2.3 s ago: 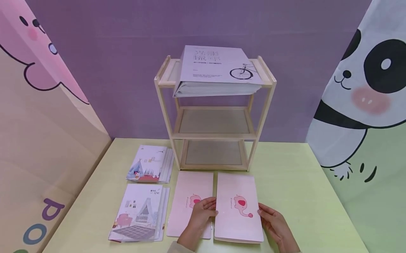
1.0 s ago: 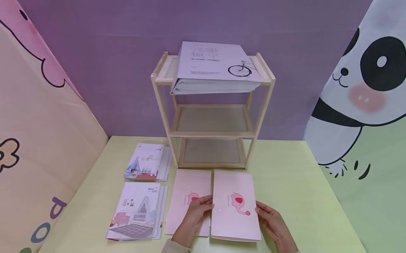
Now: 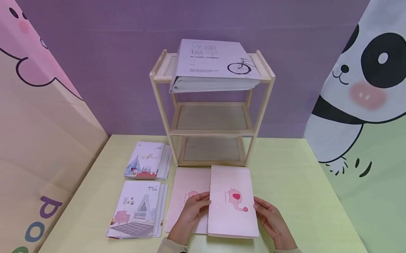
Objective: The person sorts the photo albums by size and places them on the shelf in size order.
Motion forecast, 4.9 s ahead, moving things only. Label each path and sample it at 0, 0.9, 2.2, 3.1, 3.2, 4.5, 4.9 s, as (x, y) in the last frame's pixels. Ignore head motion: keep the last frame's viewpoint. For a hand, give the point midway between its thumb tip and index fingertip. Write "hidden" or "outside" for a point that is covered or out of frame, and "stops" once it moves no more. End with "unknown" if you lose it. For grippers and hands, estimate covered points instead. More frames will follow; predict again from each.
pink elephant photo album: (232, 199) (229, 193) (228, 190) (228, 186) (229, 186) (227, 176) (226, 173)
left hand: (206, 196) (201, 189) (199, 185) (198, 182) unknown
right hand: (245, 199) (243, 192) (245, 190) (247, 187) (247, 186) (247, 177) (246, 174)

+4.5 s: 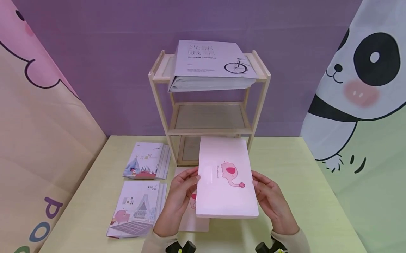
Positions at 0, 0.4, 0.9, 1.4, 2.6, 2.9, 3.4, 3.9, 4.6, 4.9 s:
pink elephant photo album: (225, 174) (224, 171) (224, 166) (224, 162) (223, 152) (223, 147) (224, 143) (223, 139) (223, 135) (222, 131)
left hand: (194, 170) (194, 167) (193, 163) (194, 159) (193, 150) (192, 146) (194, 142) (194, 140) (195, 135) (194, 132)
right hand: (245, 175) (244, 171) (244, 167) (244, 164) (241, 152) (241, 149) (241, 145) (241, 141) (239, 135) (239, 132)

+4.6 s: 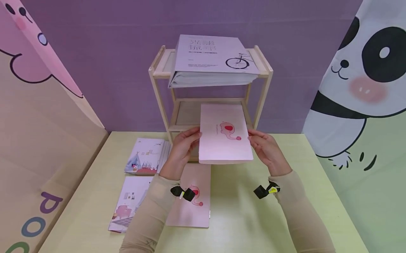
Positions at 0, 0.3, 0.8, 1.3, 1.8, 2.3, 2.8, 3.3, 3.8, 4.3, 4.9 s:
pink elephant photo album: (224, 131) (223, 128) (223, 124) (223, 121) (223, 118) (222, 114) stops
left hand: (195, 131) (195, 129) (196, 125) (196, 121) (197, 118) (196, 114) (197, 113) (200, 111) stops
right hand: (240, 132) (240, 129) (240, 126) (239, 123) (237, 121) (233, 118) (233, 114) (233, 115) stops

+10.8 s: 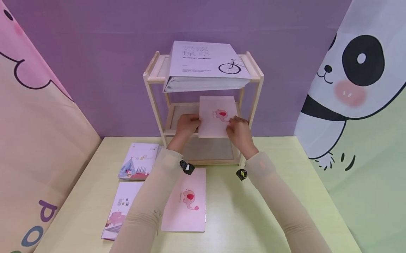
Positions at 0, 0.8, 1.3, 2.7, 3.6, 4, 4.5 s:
left hand: (196, 119) (188, 123) (184, 130) (167, 167) (162, 184) (160, 185) (162, 188)
right hand: (224, 125) (225, 129) (229, 134) (223, 175) (211, 190) (208, 193) (206, 194)

